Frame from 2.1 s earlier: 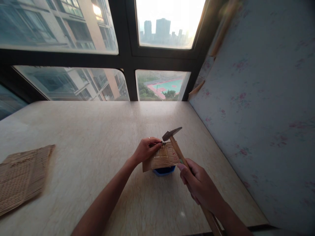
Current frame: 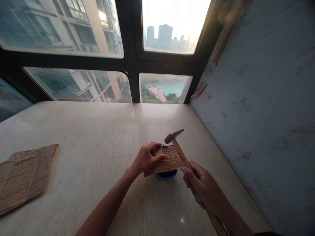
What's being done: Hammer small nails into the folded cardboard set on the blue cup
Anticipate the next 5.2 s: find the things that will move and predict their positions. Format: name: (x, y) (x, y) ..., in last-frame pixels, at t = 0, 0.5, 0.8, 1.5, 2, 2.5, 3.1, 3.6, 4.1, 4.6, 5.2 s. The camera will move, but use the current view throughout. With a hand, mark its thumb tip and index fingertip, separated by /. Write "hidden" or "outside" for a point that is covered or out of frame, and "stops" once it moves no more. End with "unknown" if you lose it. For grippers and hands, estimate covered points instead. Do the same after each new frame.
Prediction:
wooden-handled hammer: (190, 172) (196, 169) (195, 167) (194, 165) (194, 166) (193, 166) (205, 168) (191, 171) (188, 172) (188, 173) (192, 171)
left hand: (166, 156)/(163, 146) (164, 163)/(160, 147) (164, 161)/(160, 145) (163, 147)/(163, 144) (161, 146)/(164, 146) (161, 147)/(164, 147) stops
right hand: (183, 166)/(187, 181) (183, 156)/(188, 159) (182, 156)/(187, 157) (180, 155)/(185, 155) (181, 156)/(185, 156) (181, 155)/(184, 156) (194, 155)/(190, 162) (184, 168)/(187, 183) (180, 168)/(185, 181) (178, 167)/(182, 178) (181, 166)/(185, 178)

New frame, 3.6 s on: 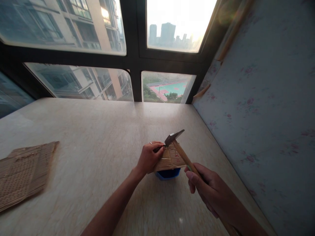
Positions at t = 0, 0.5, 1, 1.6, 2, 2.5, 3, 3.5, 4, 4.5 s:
wooden-handled hammer: (195, 173) (191, 174) (191, 175) (195, 174) (195, 164) (197, 163) (202, 164) (205, 167) (203, 167) (201, 167)
small folded cardboard with nails: (166, 157) (166, 158) (166, 158) (167, 159) (167, 159) (169, 157) (174, 157) stops
left hand: (163, 148)/(166, 147) (164, 148)/(167, 149) (164, 149)/(166, 150) (164, 149)/(167, 149) (164, 148)/(166, 148) (166, 146)/(169, 147) (170, 144)/(172, 146) (173, 146)/(176, 147) (172, 148)/(175, 148) (171, 148)/(174, 149)
right hand: (187, 170)/(191, 185) (183, 170)/(188, 184) (182, 169)/(185, 180) (184, 168)/(188, 180) (181, 154)/(186, 156) (185, 152)/(188, 152) (189, 151)/(192, 151) (191, 154)/(194, 154) (190, 156)/(192, 156) (189, 154)/(191, 157)

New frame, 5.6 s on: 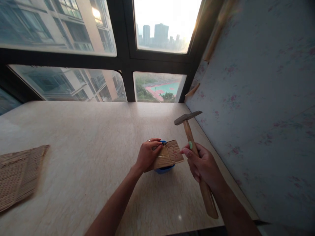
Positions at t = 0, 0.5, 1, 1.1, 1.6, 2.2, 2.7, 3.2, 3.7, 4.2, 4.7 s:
wooden-handled hammer: (198, 161) (184, 156) (191, 155) (193, 157) (192, 160) (192, 163) (194, 166) (193, 165) (196, 165) (203, 171) (195, 164)
left hand: (161, 145)/(164, 145) (162, 144)/(164, 144) (162, 143)/(164, 143) (162, 143)/(164, 143) (162, 144)/(164, 144) (150, 151)/(145, 144) (148, 153)/(141, 146) (163, 145)/(164, 143) (162, 146)/(164, 146) stops
right hand: (183, 148)/(185, 152) (175, 144)/(174, 150) (180, 146)/(183, 145) (181, 146)/(186, 147) (180, 150)/(185, 150) (180, 151)/(184, 154) (181, 154)/(186, 154) (180, 155)/(186, 153) (182, 154)/(187, 154) (190, 157)/(186, 165) (181, 154)/(186, 155)

